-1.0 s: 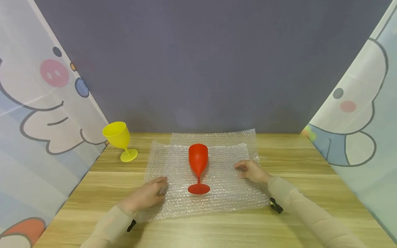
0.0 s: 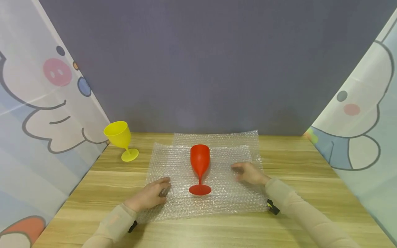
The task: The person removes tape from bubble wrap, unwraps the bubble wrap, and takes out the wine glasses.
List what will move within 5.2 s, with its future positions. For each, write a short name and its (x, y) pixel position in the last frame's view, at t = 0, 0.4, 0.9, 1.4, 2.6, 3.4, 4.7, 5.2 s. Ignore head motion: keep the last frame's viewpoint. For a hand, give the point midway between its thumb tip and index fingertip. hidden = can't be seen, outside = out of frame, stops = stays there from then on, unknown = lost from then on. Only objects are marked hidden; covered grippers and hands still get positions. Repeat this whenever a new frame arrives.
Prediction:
left hand: (166, 196) (168, 192) (178, 167) (188, 154) (197, 156) (208, 157) stops

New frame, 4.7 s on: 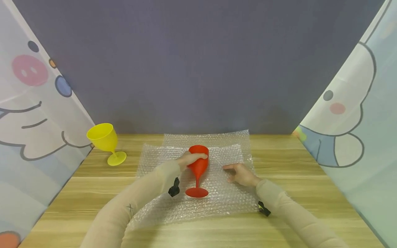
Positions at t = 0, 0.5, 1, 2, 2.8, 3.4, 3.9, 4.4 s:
red plastic wine glass: (198, 166) (197, 167) (196, 167) (194, 161) (182, 156) (172, 153) (157, 151) (136, 151)
left hand: (201, 158) (199, 159) (199, 158) (195, 148) (181, 144) (167, 142) (150, 141) (126, 141)

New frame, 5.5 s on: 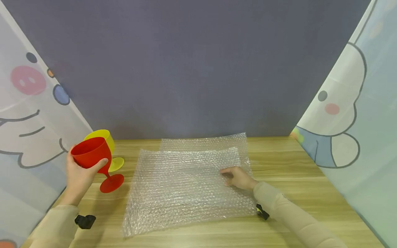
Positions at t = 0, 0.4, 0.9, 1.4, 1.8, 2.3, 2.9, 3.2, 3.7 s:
red plastic wine glass: (97, 161) (92, 164) (90, 167) (92, 168) (94, 168) (93, 167) (93, 166) (93, 166) hidden
left hand: (84, 152) (78, 156) (77, 159) (79, 161) stops

